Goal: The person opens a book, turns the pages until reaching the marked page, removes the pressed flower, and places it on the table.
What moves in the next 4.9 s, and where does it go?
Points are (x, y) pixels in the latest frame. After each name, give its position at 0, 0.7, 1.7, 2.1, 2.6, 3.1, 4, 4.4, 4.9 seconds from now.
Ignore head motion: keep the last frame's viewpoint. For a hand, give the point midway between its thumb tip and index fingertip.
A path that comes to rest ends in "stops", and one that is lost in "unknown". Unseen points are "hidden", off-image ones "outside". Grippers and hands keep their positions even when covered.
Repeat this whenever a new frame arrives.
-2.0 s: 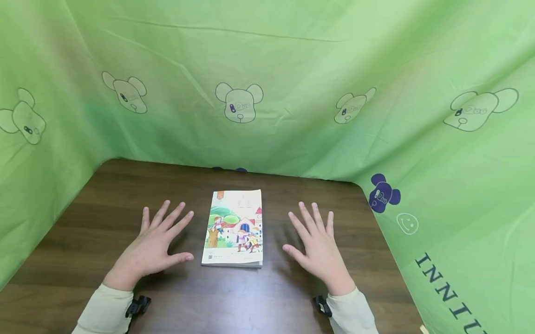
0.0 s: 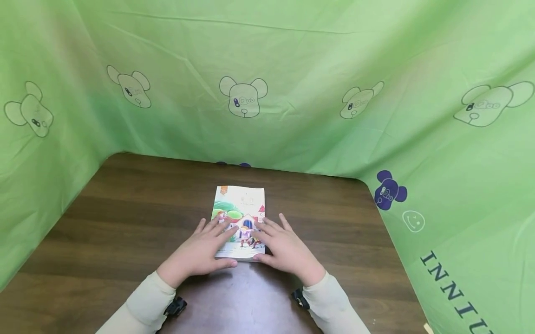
illustrated paperback book: (238, 223) (238, 223) (237, 222) (236, 222) (232, 222) (227, 221) (219, 222) stops
left hand: (252, 244) (253, 249) (245, 239) (230, 221) (212, 219) (210, 222) (217, 240) (225, 240) (241, 253)
right hand: (267, 245) (267, 246) (275, 240) (272, 244) (267, 247) (267, 250) (270, 253) (273, 256) (278, 256)

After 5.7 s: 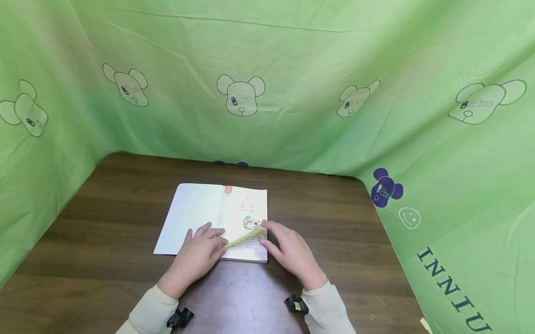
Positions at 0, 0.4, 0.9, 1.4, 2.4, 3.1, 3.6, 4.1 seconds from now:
left hand: (240, 246) (233, 225) (231, 225) (229, 230) (230, 238) (233, 240) (238, 248) (240, 250)
right hand: (275, 234) (279, 228) (270, 247) (270, 252) (275, 255) (277, 256) (276, 245) (275, 242)

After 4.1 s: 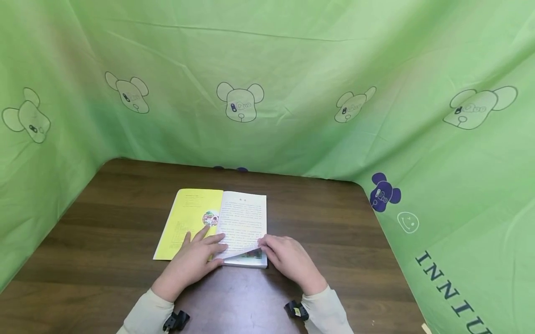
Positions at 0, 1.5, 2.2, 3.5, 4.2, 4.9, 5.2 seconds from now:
left hand: (239, 255) (228, 230) (226, 238) (235, 249) (238, 251) (226, 228) (226, 230)
right hand: (274, 247) (268, 257) (272, 259) (272, 248) (274, 247) (277, 237) (269, 254)

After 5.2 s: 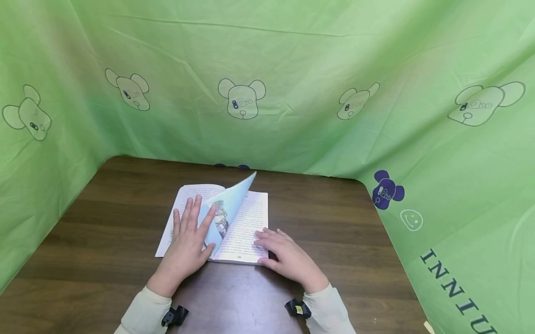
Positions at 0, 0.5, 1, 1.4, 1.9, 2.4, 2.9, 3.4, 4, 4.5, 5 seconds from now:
left hand: (228, 227) (228, 230) (228, 232) (228, 238) (228, 240) (235, 247) (238, 253) (238, 250) (227, 229) (223, 225) (222, 237)
right hand: (271, 252) (271, 256) (271, 256) (273, 256) (276, 259) (276, 251) (274, 245) (279, 238) (276, 243) (271, 256) (272, 256)

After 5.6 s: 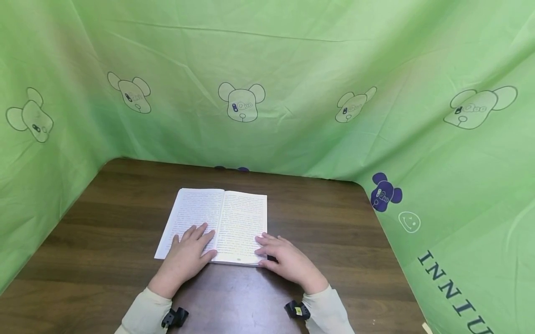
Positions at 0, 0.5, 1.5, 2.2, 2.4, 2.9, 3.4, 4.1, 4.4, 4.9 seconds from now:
right hand: (273, 259) (277, 260) (274, 245) (273, 250) (272, 256) (272, 260) (274, 259) (277, 260) (277, 253) (275, 247)

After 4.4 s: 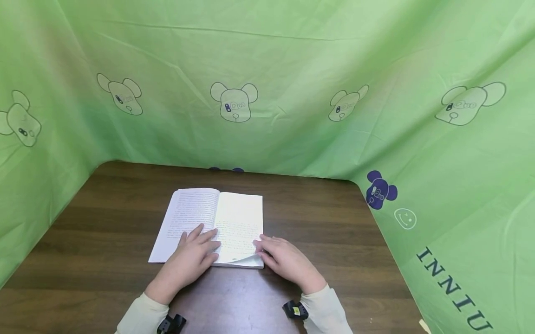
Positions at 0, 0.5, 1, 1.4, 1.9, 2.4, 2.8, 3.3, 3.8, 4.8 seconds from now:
left hand: (233, 250) (236, 255) (234, 251) (222, 227) (222, 229) (222, 236) (217, 238) (220, 241) (233, 250) (234, 252)
right hand: (273, 254) (271, 247) (274, 241) (270, 245) (269, 261) (269, 259) (269, 258) (273, 261) (274, 255) (276, 237)

